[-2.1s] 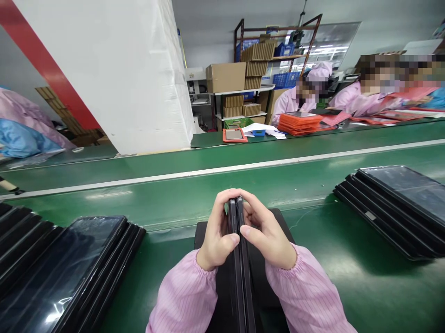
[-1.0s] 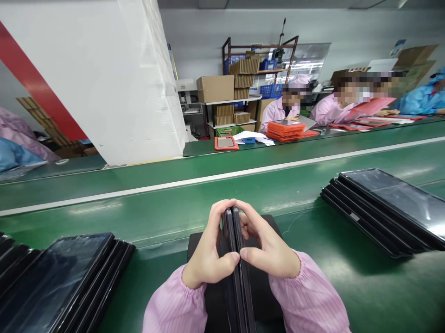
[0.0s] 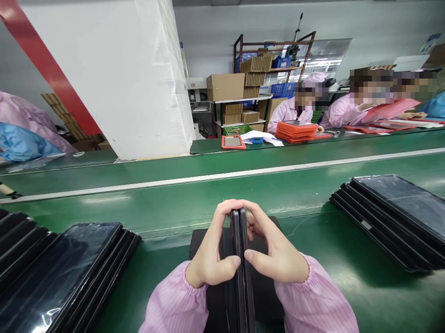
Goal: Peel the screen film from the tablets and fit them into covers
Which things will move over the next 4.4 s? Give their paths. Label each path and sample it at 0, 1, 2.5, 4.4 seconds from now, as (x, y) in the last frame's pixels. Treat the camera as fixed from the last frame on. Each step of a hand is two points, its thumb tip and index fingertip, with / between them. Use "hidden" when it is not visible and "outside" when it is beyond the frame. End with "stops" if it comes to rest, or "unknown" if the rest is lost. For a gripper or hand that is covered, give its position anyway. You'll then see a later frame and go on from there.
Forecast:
dark tablet with plastic film: (240, 271) (237, 278) (238, 284) (220, 254)
dark tablet with plastic film: (248, 271) (246, 279) (248, 285) (229, 251)
left hand: (244, 259)/(243, 207) (240, 250)/(241, 225) (238, 258)/(243, 232) (195, 200)/(211, 200)
right hand: (247, 254)/(232, 205) (242, 249)/(232, 224) (241, 252)/(230, 229) (235, 301)/(229, 214)

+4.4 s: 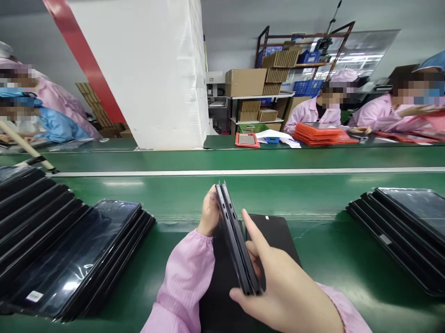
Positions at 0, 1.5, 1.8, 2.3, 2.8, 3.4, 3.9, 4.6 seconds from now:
dark tablet with plastic film: (232, 240) (239, 245) (241, 247) (252, 263) (250, 261) (249, 262) (248, 260) (259, 243)
dark tablet with plastic film: (240, 239) (249, 244) (250, 245) (265, 264) (262, 262) (261, 263) (259, 261) (277, 238)
left hand: (212, 189)/(225, 192) (221, 197)/(233, 188) (222, 201)/(235, 190) (228, 213)/(250, 201) (227, 211)/(249, 201) (227, 211)/(250, 202) (231, 206)/(250, 199) (239, 203)/(247, 195)
right hand: (242, 282)/(244, 205) (257, 300)/(243, 219) (259, 293)/(245, 223) (261, 265)/(251, 221) (256, 265)/(247, 219) (254, 271)/(246, 219) (255, 281)/(248, 217) (283, 287)/(269, 256)

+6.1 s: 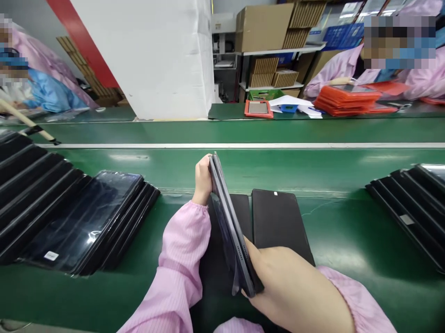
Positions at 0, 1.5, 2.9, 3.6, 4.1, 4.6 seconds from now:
dark tablet with plastic film: (229, 229) (233, 227) (232, 217) (228, 217) (229, 217) (230, 227)
right hand: (252, 279)/(236, 251) (267, 299)/(249, 264) (247, 211)/(245, 213) (235, 223)/(234, 227) (188, 303)/(188, 315) (257, 255)/(263, 239)

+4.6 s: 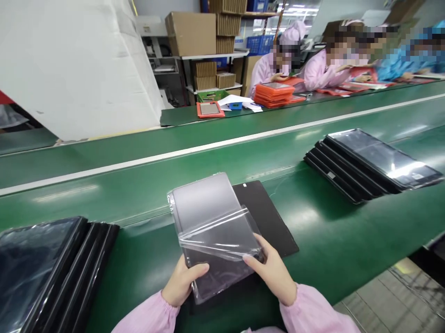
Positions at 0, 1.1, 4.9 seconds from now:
dark tablet with plastic film: (212, 233) (197, 239) (213, 251)
dark tablet with plastic film: hidden (303, 176) (269, 222)
left hand: (209, 262)/(205, 247) (195, 256)/(191, 246) (191, 288)/(194, 262)
right hand: (244, 249)/(245, 231) (318, 150)/(326, 159) (230, 238)/(221, 227)

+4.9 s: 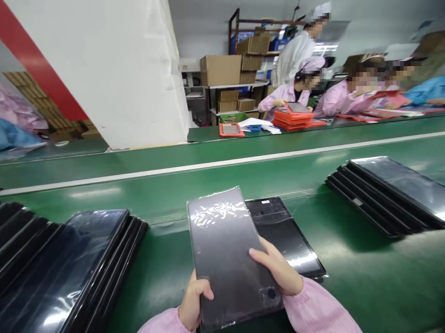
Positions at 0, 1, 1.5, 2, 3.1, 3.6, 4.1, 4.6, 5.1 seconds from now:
dark tablet with plastic film: (232, 259) (219, 271) (222, 282) (216, 275) (277, 240) (273, 259) (319, 264) (297, 237) (331, 250)
dark tablet with plastic film: (286, 237) (286, 237) (286, 237) (286, 237) hidden hidden (310, 229) (309, 209) (378, 196)
black flat tablet cover: (244, 288) (244, 288) (227, 222) (232, 209) hidden hidden hidden (300, 213) hidden
black flat tablet cover: (306, 279) (306, 279) (306, 279) (306, 279) hidden hidden hidden (309, 201) hidden
left hand: (209, 292)/(212, 269) (202, 254)/(199, 252) (204, 270)/(195, 259) unknown
right hand: (249, 248)/(240, 237) (271, 304)/(268, 309) (255, 313)/(265, 317) (252, 298)/(258, 280) (295, 236)/(292, 227) (291, 264)/(287, 248) (359, 254)/(337, 220) (352, 255)/(355, 238) (400, 264)/(381, 256)

